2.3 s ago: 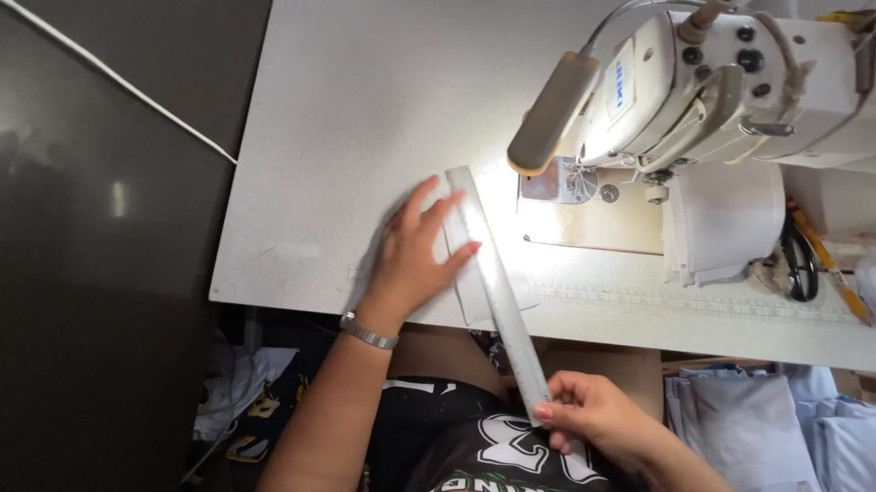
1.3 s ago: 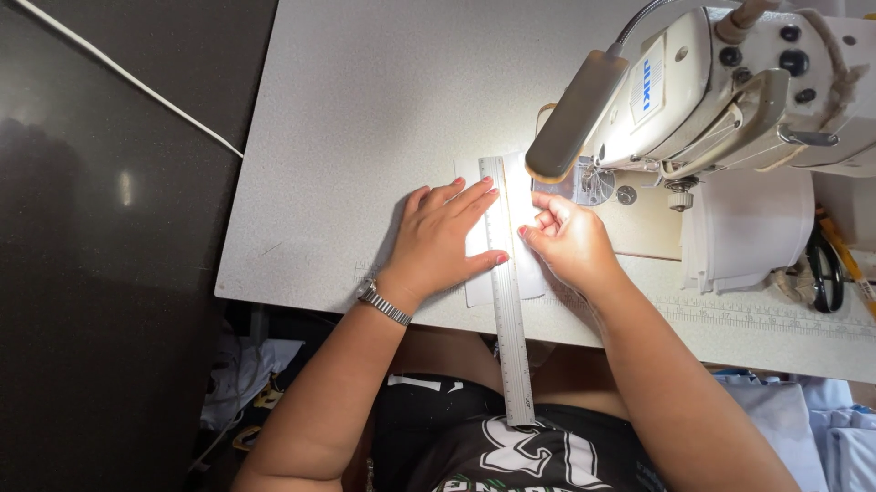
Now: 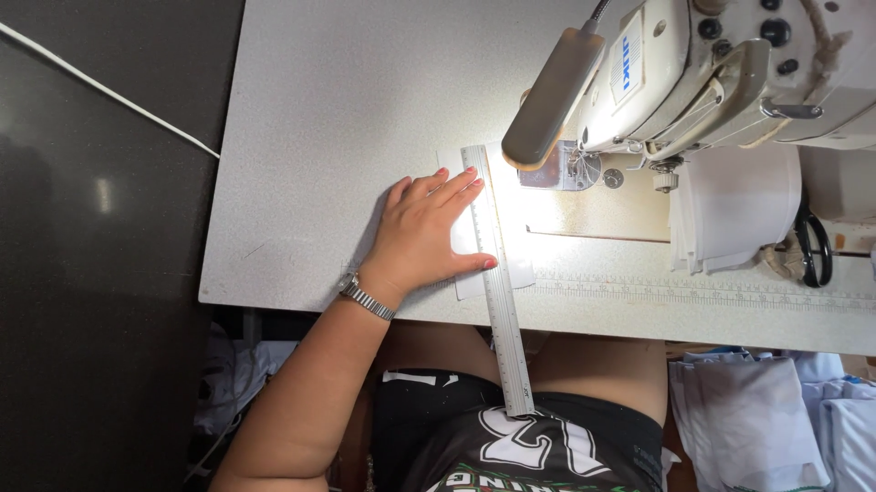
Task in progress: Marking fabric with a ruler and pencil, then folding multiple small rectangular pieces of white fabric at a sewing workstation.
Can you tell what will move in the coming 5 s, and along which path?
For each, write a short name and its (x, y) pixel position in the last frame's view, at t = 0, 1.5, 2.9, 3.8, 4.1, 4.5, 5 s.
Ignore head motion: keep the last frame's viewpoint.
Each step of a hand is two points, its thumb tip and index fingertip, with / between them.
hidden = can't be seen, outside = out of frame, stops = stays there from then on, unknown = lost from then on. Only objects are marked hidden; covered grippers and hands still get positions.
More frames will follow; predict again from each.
yellow pencil: hidden (585, 302) (576, 308) (578, 307) (578, 309) (569, 317) (562, 283)
right hand: (809, 355)/(823, 347) (539, 274)/(544, 262) (532, 282)/(531, 279) (533, 280)/(532, 279) (535, 283)/(534, 282) (528, 289)/(530, 289) (526, 258)/(528, 263)

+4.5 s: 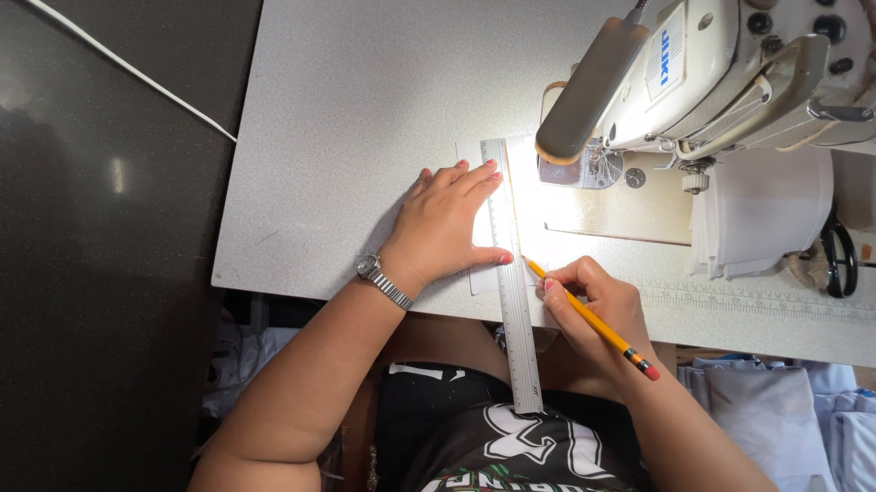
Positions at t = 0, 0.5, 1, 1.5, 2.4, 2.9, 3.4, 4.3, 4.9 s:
metal ruler: (512, 276) (510, 276) (509, 278) (507, 278) (469, 232) (399, 165) stops
yellow pencil: (590, 317) (585, 283) (568, 197) (560, 179) (579, 262) (849, 254) (803, 267) (812, 254) (819, 244)
white fabric piece with folded edges: (502, 215) (500, 214) (502, 215) (499, 216) (471, 187) (428, 129) stops
white fabric rectangle: hidden hidden hidden hidden hidden hidden (719, 213) (644, 198) (522, 283)
left hand: (508, 260)/(497, 182) (509, 261)/(495, 182) (505, 260)/(497, 183) (506, 259)/(496, 184) (463, 211)/(454, 138) (450, 158)/(445, 100) (638, 314)/(636, 239) (563, 240)/(587, 221) (480, 308)/(494, 300)
right hand: (547, 287)/(548, 287) (546, 256)/(547, 261) (533, 181)/(529, 185) (526, 162)/(523, 161) (543, 223)/(541, 208) (779, 226)/(864, 208) (756, 234)/(786, 236) (836, 212)/(841, 177) (605, 258)/(617, 222)

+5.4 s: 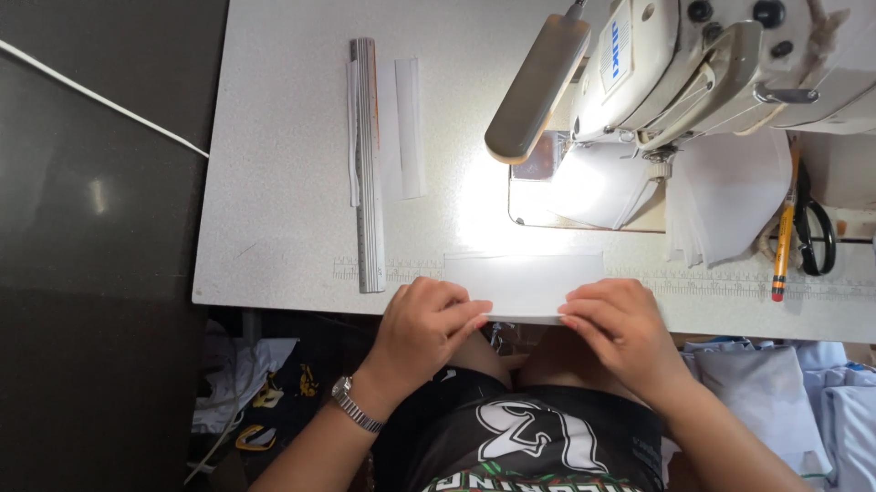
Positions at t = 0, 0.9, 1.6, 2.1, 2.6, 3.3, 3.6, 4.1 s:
white fabric rectangle: (524, 287) (523, 283) (525, 306) (526, 297) (527, 276) (530, 283) (530, 278) (513, 297)
left hand: (485, 319)/(482, 313) (474, 286)/(460, 294) (495, 322)/(496, 312) (483, 289)/(478, 286) (482, 288)/(483, 290) (485, 284)/(483, 274) (488, 288)/(490, 275) (481, 279)/(479, 267)
right hand: (563, 323)/(559, 312) (570, 277)/(580, 279) (564, 326)/(555, 308) (564, 292)/(571, 289) (564, 297)/(568, 291) (580, 279)/(582, 273) (575, 271)/(579, 261) (552, 323)/(546, 310)

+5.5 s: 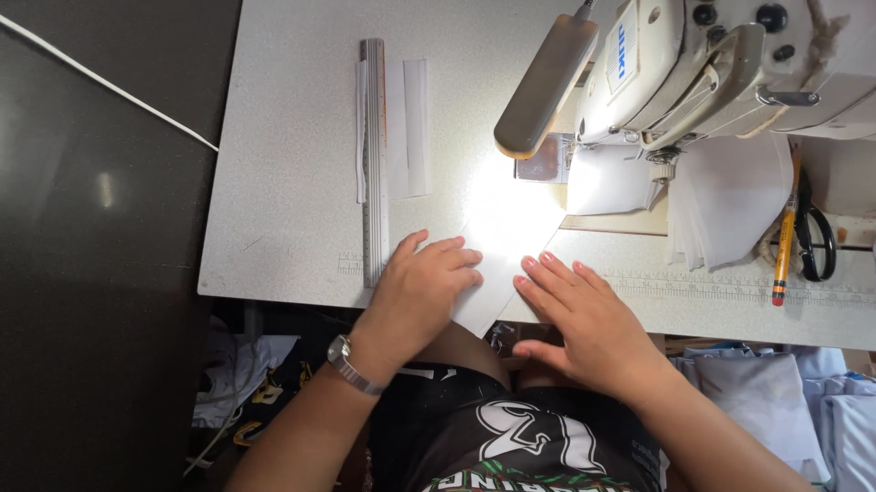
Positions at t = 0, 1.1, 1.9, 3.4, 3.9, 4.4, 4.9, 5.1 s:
white fabric rectangle: (504, 260) (517, 280) (516, 282) (519, 295) (525, 287) (495, 242) (468, 137) (455, 144)
white fabric rectangle: (609, 179) (609, 179) (609, 179) (609, 179) (609, 179) (609, 185) (606, 189) (589, 198)
left hand: (469, 289)/(480, 288) (469, 290)/(452, 291) (483, 324)/(503, 300) (504, 296)/(523, 282) (474, 324)/(475, 287) (467, 282)/(473, 250) (437, 145)/(449, 131) (510, 214)/(520, 174)
right hand: (518, 351)/(517, 281) (579, 281)/(584, 283) (557, 318)/(537, 292) (543, 298)/(526, 279) (577, 333)/(578, 287) (638, 183)/(668, 163) (662, 198)/(667, 178) (649, 208)/(620, 171)

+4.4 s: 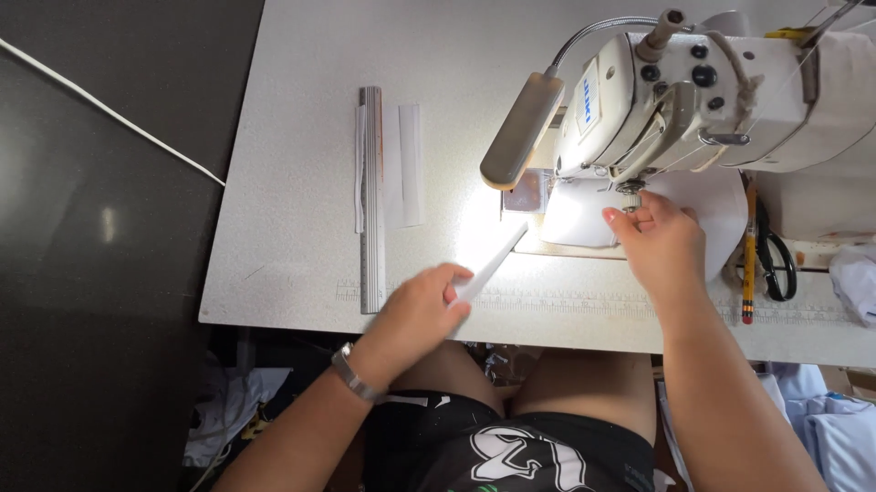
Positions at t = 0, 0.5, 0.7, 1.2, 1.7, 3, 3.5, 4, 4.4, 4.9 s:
white fabric rectangle: (487, 267) (461, 172) (449, 179) (475, 287) (613, 313) (764, 231) stops
white fabric rectangle: (589, 215) (586, 218) (573, 227) (591, 246) hidden (506, 301) (516, 310) (516, 308) (518, 309) (513, 317)
left hand: (462, 305)/(468, 275) (433, 180)/(444, 167) (501, 242)/(509, 205) (547, 287)/(530, 259) (582, 321)/(566, 279) (476, 337)/(488, 336) (470, 315)/(460, 313) (468, 308)/(453, 314) (468, 309)/(453, 315) (482, 351)/(497, 329)
right hand: (616, 213)/(642, 196) (638, 227)/(641, 208) (628, 236)/(600, 203) (617, 266)/(597, 237) (602, 351)/(603, 314) (537, 365)/(540, 311) (565, 314)/(566, 310) (570, 318)/(578, 317) (571, 322)/(579, 321) (547, 352)/(530, 325)

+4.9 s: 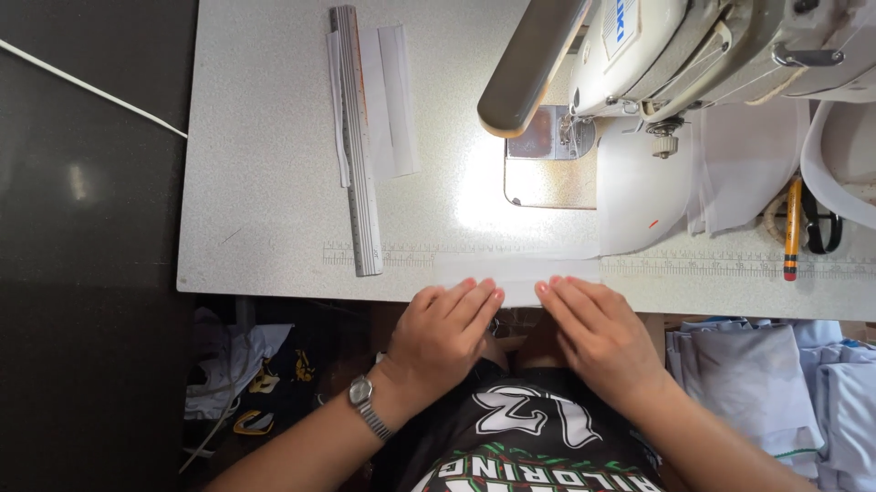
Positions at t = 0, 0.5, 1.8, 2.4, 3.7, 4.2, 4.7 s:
white fabric rectangle: (519, 280) (512, 280) (512, 293) (509, 270) hidden (854, 175) (833, 177)
white fabric rectangle with red mark: (646, 189) (646, 189) (646, 189) (646, 189) (646, 189) (611, 204) (505, 285)
left hand: (484, 318)/(501, 294) (471, 290)/(470, 278) (458, 306)/(473, 300) (501, 296)/(513, 256) (525, 258)/(513, 216) (604, 285)/(589, 253) (462, 301)/(461, 306)
right hand: (555, 316)/(538, 288) (555, 274)/(555, 272) (577, 312)/(554, 294) (555, 267)/(549, 250) unknown

